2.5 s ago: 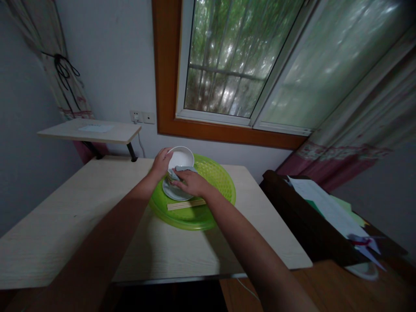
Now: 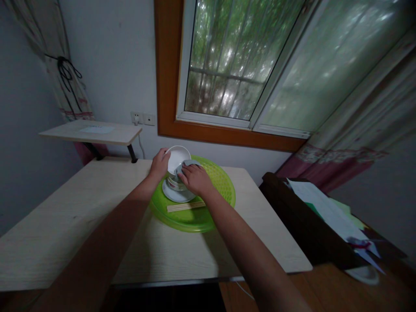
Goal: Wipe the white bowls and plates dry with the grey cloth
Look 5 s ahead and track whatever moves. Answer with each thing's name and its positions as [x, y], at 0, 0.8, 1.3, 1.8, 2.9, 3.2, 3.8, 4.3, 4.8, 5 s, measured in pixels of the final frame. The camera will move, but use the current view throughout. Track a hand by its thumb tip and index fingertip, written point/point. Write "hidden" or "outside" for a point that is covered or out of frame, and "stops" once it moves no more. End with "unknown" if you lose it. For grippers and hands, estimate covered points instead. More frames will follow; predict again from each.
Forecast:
grey cloth: [186, 166] [182, 170] [172, 177] [174, 177] [187, 172] [182, 178] [172, 182] [179, 176] [173, 181] [178, 180]
right hand: [179, 175]/[181, 171] [176, 177]/[177, 175] [175, 181]/[173, 176] [182, 178]/[177, 174] [188, 175]/[185, 173] [187, 179]/[183, 178] [175, 181]/[174, 174] [175, 180]/[179, 174] [175, 180]/[174, 176] [178, 178]/[179, 177]

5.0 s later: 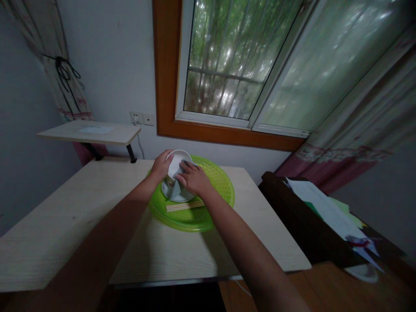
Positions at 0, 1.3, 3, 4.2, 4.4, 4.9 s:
grey cloth: [177, 180] [175, 179] [187, 161] [181, 168] [178, 171] [173, 172]
right hand: [177, 178]/[179, 177] [172, 184]/[172, 174] [185, 174]/[182, 173] [177, 178]/[179, 172] [172, 184]/[174, 174] [170, 188]/[168, 172]

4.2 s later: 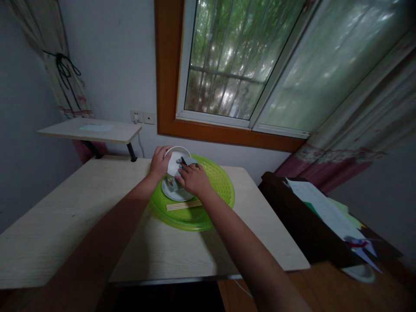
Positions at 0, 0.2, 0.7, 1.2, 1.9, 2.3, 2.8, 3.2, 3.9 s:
grey cloth: [181, 167] [178, 171] [174, 171] [179, 168] [171, 175] [174, 174] [175, 172] [174, 171] [177, 171]
right hand: [177, 177]/[179, 171] [172, 183]/[174, 173] [170, 187]/[169, 171] [175, 182]/[175, 173] [171, 189]/[169, 172] [177, 184]/[175, 172] [173, 183]/[175, 173] [172, 187]/[170, 172] [178, 179]/[179, 171]

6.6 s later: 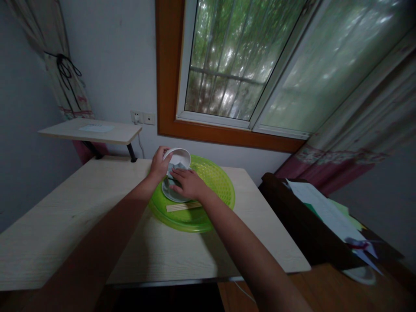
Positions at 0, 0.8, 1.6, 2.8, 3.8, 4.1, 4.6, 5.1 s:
white bowl with red and black print: [177, 163] [177, 162] [177, 162] [182, 159] [184, 161] [182, 157] stops
grey cloth: [175, 172] [177, 168] [172, 174] [186, 169] [196, 165] [205, 163] [197, 171] [189, 158]
right hand: [171, 187]/[170, 173] [176, 179]/[176, 171] [177, 184]/[171, 172] [194, 166]/[192, 164] [203, 160]/[200, 158] [212, 163]/[210, 160] [202, 162]/[204, 166] [190, 166]/[187, 155]

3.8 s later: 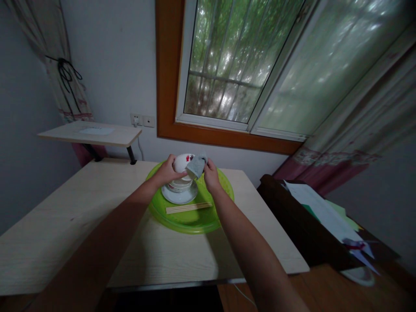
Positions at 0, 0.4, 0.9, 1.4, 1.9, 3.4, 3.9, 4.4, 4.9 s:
grey cloth: [196, 167] [204, 165] [197, 173] [189, 161] [193, 160] [184, 160] [194, 163] [185, 157] [195, 164]
left hand: [187, 174]/[178, 163] [184, 168]/[173, 156] [184, 169]/[175, 157] [183, 170]/[177, 158] [184, 169]/[177, 157] [180, 171]/[179, 160] [183, 172]/[177, 158] [179, 172]/[177, 159] [184, 168]/[175, 156]
right hand: [203, 163]/[199, 160] [211, 165]/[209, 162] [201, 164]/[203, 168] [190, 169]/[187, 157] [191, 166]/[191, 153] [183, 172]/[178, 160] [192, 165]/[193, 155] [180, 175]/[176, 161] [189, 167]/[194, 155]

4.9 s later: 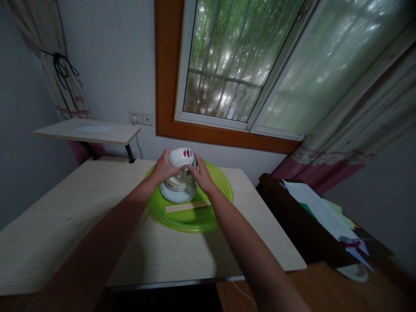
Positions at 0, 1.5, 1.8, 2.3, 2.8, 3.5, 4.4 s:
grey cloth: [194, 163] [191, 164] [184, 158] [195, 169] [185, 155] [193, 160] [196, 159]
right hand: [188, 166]/[193, 153] [189, 172]/[187, 154] [185, 172]/[179, 157] [197, 161]/[195, 152] [182, 171]/[177, 158] [192, 163]/[192, 151] [191, 165]/[196, 150]

